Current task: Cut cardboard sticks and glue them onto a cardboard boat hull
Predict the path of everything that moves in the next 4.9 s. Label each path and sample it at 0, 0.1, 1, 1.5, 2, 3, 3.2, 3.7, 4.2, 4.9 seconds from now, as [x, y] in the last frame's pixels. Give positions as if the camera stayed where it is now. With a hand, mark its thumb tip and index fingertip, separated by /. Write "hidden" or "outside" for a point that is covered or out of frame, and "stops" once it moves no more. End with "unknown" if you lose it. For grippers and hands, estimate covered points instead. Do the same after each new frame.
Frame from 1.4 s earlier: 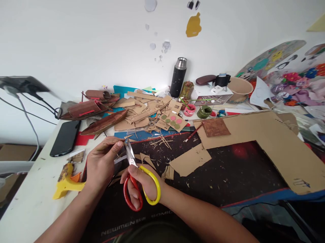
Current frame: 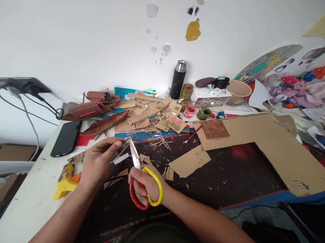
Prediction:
scissors with red and yellow handles: [140, 171] [150, 166] [187, 155] [188, 156] [187, 156] [186, 157] [186, 157] [178, 153] [161, 139] [162, 141]
long thin curved cardboard strip: [116, 141] [114, 143] [101, 158] [101, 158] [112, 151] [129, 141] [128, 144] [142, 136] [148, 132] [146, 147]
short cardboard stick: [120, 140] [129, 143] [155, 138] [130, 121] [133, 136] [129, 138] hidden hidden hidden hidden
left hand: [124, 141]/[123, 144] [132, 145]/[129, 148] [156, 141]/[156, 142] [139, 125]/[135, 130] [138, 140]/[134, 143] [128, 145]/[124, 147] [128, 148]/[124, 149] [144, 140]/[138, 145] [152, 140]/[144, 144] [148, 146]/[148, 150]
right hand: [132, 166]/[131, 182] [143, 159]/[139, 173] [184, 145]/[176, 155] [185, 147]/[177, 157] [183, 147]/[175, 156] [182, 149]/[174, 157] [182, 149]/[174, 157] [172, 145]/[166, 155] [151, 133]/[150, 139] [150, 139]/[152, 143]

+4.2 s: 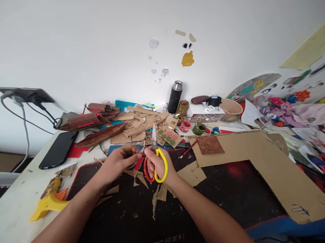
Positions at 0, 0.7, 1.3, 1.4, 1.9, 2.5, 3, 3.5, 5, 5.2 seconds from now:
scissors with red and yellow handles: [155, 154] [156, 156] [156, 157] [156, 157] [158, 155] [158, 156] [162, 153] [161, 154] [167, 149] [166, 150]
long thin curved cardboard strip: [143, 146] [140, 162] [133, 172] [132, 172] [138, 169] [138, 170] [143, 165] [142, 168] [145, 166] [145, 168]
short cardboard stick: hidden hidden hidden hidden [138, 144] [144, 149] [150, 145] [151, 147] [153, 148] [154, 150]
left hand: [146, 155]/[138, 159] [142, 161]/[142, 165] [124, 158]/[126, 155] [128, 154]/[129, 152] [144, 146]/[140, 147] [149, 155]/[144, 154] [154, 151]/[149, 150] [153, 152]/[149, 149] [155, 152]/[149, 153] [157, 155]/[152, 156]
right hand: [145, 147]/[144, 153] [144, 154]/[146, 158] [143, 156]/[146, 159] [143, 155]/[146, 159] [146, 152]/[149, 154] [145, 153]/[149, 156] [149, 150]/[153, 155] [148, 152]/[151, 159] [157, 145]/[157, 147] [156, 146]/[155, 147]

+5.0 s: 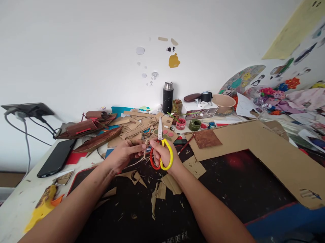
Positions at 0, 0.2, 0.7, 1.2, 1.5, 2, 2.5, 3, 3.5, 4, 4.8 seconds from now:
scissors with red and yellow handles: [160, 144] [159, 144] [159, 144] [158, 145] [157, 146] [151, 154] [141, 165] [140, 166] [141, 164] [144, 161] [145, 158]
long thin curved cardboard strip: [138, 161] [138, 162] [139, 163] [139, 164] [138, 166] [120, 149] [116, 148] [118, 147] [120, 149] [127, 144] [131, 143]
short cardboard stick: [146, 143] [147, 145] [147, 146] [147, 148] [147, 150] [118, 125] [117, 124] [118, 125] [121, 126] [127, 128] [130, 131]
left hand: [148, 146]/[143, 149] [150, 149]/[146, 152] [151, 150]/[147, 154] [150, 151]/[147, 156] [152, 155]/[149, 158] [124, 126]/[120, 130] [120, 124]/[118, 128] [122, 124]/[118, 129] [125, 125]/[120, 130] [132, 130]/[127, 132] [135, 131]/[129, 133]
right hand: [149, 139]/[151, 143] [148, 140]/[149, 144] [147, 141]/[150, 144] [146, 143]/[149, 146] [145, 144]/[148, 147] [145, 145]/[134, 155] [138, 167]/[123, 170] [142, 164]/[122, 172] [142, 152]/[123, 171] [144, 148]/[124, 167] [142, 145]/[125, 163]

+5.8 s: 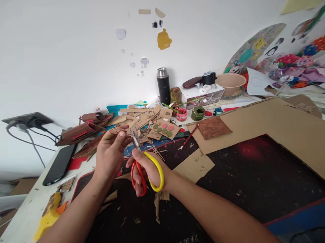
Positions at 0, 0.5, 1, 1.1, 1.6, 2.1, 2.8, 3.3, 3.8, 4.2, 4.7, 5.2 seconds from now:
scissors with red and yellow handles: [141, 159] [141, 159] [143, 159] [143, 160] [165, 137] [172, 134] [171, 135] [170, 135] [169, 136] [169, 137] [168, 139] [166, 138]
long thin curved cardboard strip: [126, 146] [127, 146] [128, 151] [127, 152] [125, 159] hidden hidden hidden hidden hidden hidden [133, 156]
short cardboard stick: [123, 132] [124, 132] [124, 132] [120, 130] [129, 136] [149, 147] [151, 148] [149, 147] [147, 144] [142, 140] [127, 149] [123, 146]
left hand: [127, 131]/[123, 135] [127, 131]/[123, 135] [128, 131]/[124, 134] [125, 130]/[121, 133] [134, 137]/[131, 141] [155, 151]/[151, 148] [154, 153]/[156, 142] [152, 151]/[154, 149] [149, 150]/[155, 140] [148, 144]/[150, 140] [130, 149]/[127, 151] [134, 157]/[136, 158]
right hand: [134, 146]/[123, 167] [133, 147]/[129, 167] [131, 149]/[133, 168] [130, 150]/[133, 168] [158, 124]/[153, 141] [168, 117]/[161, 134] [165, 118]/[160, 134] [164, 119]/[159, 135] [164, 119]/[159, 135] [163, 120]/[159, 136] [159, 122]/[157, 138] [157, 125]/[155, 138]

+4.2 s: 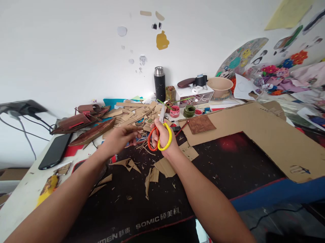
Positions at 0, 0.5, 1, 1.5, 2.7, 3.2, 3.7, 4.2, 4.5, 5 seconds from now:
scissors with red and yellow handles: [160, 128] [160, 130] [158, 129] [156, 131] [143, 141] [143, 142] [142, 144] [143, 141] [148, 137] [146, 138]
long thin curved cardboard strip: hidden hidden [128, 145] [117, 141] [126, 154] [128, 156] [128, 157] [128, 155] [131, 156] [133, 155]
short cardboard stick: [137, 131] [123, 138] [119, 135] [114, 132] [122, 138] [131, 136] [132, 140] [130, 134] [133, 137] [131, 139]
left hand: [142, 134]/[144, 132] [125, 138]/[123, 141] [129, 146]/[130, 148] [118, 134]/[113, 134] [129, 141]/[127, 142] [134, 137]/[135, 140] [137, 142]/[135, 144] [134, 134]/[131, 140] [137, 138]/[134, 142] [135, 137]/[132, 140]
right hand: [156, 113]/[152, 127] [153, 115]/[150, 129] [151, 117]/[149, 130] [147, 121]/[147, 131] [128, 138]/[136, 143] [125, 143]/[136, 147] [123, 147]/[133, 151] [127, 140]/[136, 146] [133, 133]/[139, 138] [131, 135]/[139, 138]

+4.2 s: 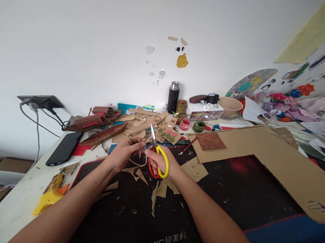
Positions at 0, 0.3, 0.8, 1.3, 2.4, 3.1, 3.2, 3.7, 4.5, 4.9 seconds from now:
short cardboard stick: [144, 142] [147, 146] [145, 147] [147, 150] [146, 144] [145, 140] [145, 140] [144, 141] stops
right hand: [142, 148]/[148, 155] [149, 142]/[151, 147] [147, 144]/[151, 147] [146, 144]/[150, 150] [148, 143]/[149, 153] [145, 146]/[149, 151] [145, 146]/[149, 151] [144, 147]/[149, 156] stops

